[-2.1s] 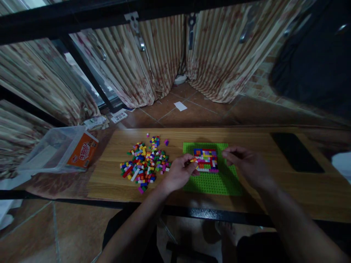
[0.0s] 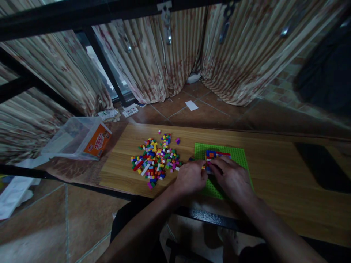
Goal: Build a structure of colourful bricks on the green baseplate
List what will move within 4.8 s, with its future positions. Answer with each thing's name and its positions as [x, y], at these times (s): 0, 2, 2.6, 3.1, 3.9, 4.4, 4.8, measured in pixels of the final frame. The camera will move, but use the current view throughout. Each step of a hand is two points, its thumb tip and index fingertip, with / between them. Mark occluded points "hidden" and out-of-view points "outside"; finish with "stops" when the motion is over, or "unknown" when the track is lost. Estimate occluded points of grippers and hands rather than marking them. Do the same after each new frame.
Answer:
small bunch of yellow, orange and pink bricks: [203, 168] hidden hidden [199, 212] [215, 154] [210, 157] [201, 153]

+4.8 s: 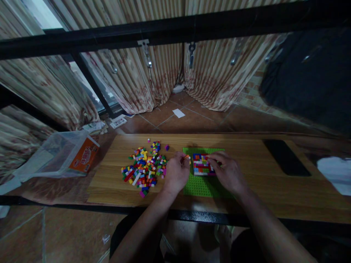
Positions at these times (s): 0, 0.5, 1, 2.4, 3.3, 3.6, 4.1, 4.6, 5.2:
small bunch of yellow, orange and pink bricks: [188, 157] [192, 162] hidden [193, 162] [190, 162] [190, 163] [192, 165] stops
left hand: [187, 159]/[188, 159] [189, 162]/[191, 164] [190, 164]/[193, 166] [193, 165]/[197, 165] [191, 165]/[192, 162] [191, 165]/[192, 163] [192, 167]/[194, 165] stops
right hand: [210, 158]/[205, 159] [200, 164]/[198, 165] [200, 163]/[198, 165] [198, 162]/[195, 160] [221, 159]/[218, 160] [218, 164]/[216, 166] [203, 165]/[198, 166] [202, 164]/[198, 162] [201, 163]/[201, 164]

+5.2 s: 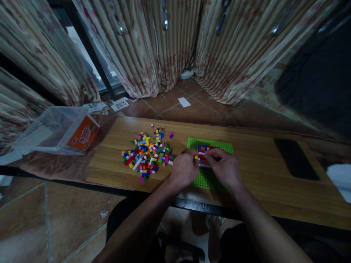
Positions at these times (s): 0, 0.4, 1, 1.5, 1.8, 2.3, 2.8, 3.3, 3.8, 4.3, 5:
left hand: [196, 160]/[198, 157] [195, 158]/[198, 154] [198, 158]/[203, 156] [189, 158]/[194, 154] [193, 164]/[198, 159] [195, 168]/[198, 162] [196, 168]/[199, 164] [193, 155]/[197, 153] [197, 154]/[200, 148] [197, 158]/[200, 154] [201, 163]/[205, 155]
right hand: [207, 155]/[205, 156] [206, 154]/[205, 157] [203, 157]/[199, 156] [208, 157]/[204, 158] [202, 159]/[200, 162] [202, 159]/[198, 161] [204, 164]/[199, 164] [209, 156]/[206, 153] [221, 153]/[215, 151] [215, 157]/[212, 159] [219, 154]/[216, 155]

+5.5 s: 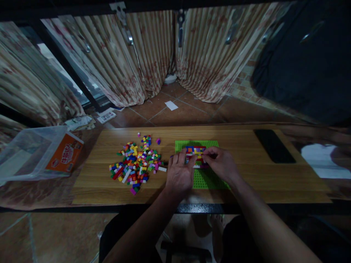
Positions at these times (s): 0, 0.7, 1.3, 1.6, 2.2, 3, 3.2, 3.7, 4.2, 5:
small black brick: [166, 163] [166, 163] [166, 163] [165, 166] [180, 162] [203, 156] [203, 157] [204, 156] [203, 157] hidden
left hand: [193, 169]/[196, 156] [194, 171]/[196, 158] [149, 142]/[151, 136] [155, 143]/[156, 138] [164, 147]/[167, 144] [167, 149]/[169, 145] [167, 150]/[170, 146] [168, 151]/[171, 147] [167, 157]/[173, 152] [187, 159]/[190, 151]
right hand: [203, 155]/[202, 156] [202, 155]/[203, 156] [170, 170]/[165, 168] [168, 167]/[163, 165] [184, 163]/[180, 162] [204, 156]/[202, 158] [205, 156]/[202, 158] [205, 156]/[204, 154] [204, 156]/[204, 155] [193, 159]/[187, 153]

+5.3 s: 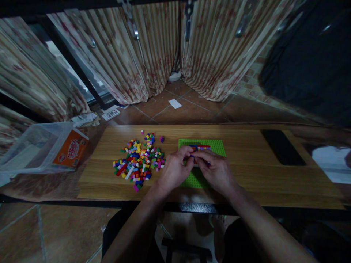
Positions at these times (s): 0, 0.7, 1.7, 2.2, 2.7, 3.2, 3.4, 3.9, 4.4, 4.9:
small purple brick: [192, 156] hidden hidden hidden hidden [192, 158] [193, 158] [195, 159] [209, 153] [211, 156]
left hand: [192, 159]/[195, 153] [185, 156]/[191, 153] [185, 156]/[191, 154] [185, 156]/[190, 155] [187, 157]/[190, 152] [191, 160]/[194, 152] [191, 160]/[195, 149] [193, 159]/[195, 151] [191, 156]/[192, 152] [189, 157]/[192, 155]
right hand: [197, 158]/[188, 157] [215, 152]/[211, 152] [209, 157]/[208, 155] [210, 156]/[210, 154] [210, 155]/[213, 153] [197, 160]/[188, 156] [196, 160]/[188, 158] [197, 159]/[193, 158] [210, 155]/[209, 154] [212, 159]/[213, 159]

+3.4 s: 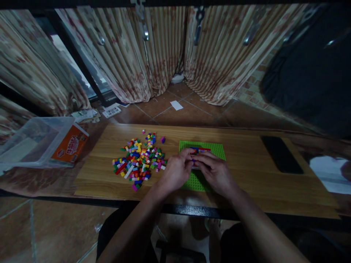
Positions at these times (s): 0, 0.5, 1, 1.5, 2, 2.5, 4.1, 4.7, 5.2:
small purple brick: [194, 160] [196, 161] [210, 156] [211, 160] [212, 160] hidden hidden hidden hidden
left hand: [192, 162]/[196, 152] [194, 162]/[196, 153] [192, 159]/[193, 155] [190, 160]/[193, 158] [189, 161]/[193, 159] [190, 164]/[192, 158] [173, 147]/[183, 145] [159, 140]/[167, 144] [193, 158]/[192, 164]
right hand: [197, 162]/[189, 160] [198, 162]/[194, 161] [211, 158]/[210, 158] [213, 162]/[213, 162] stops

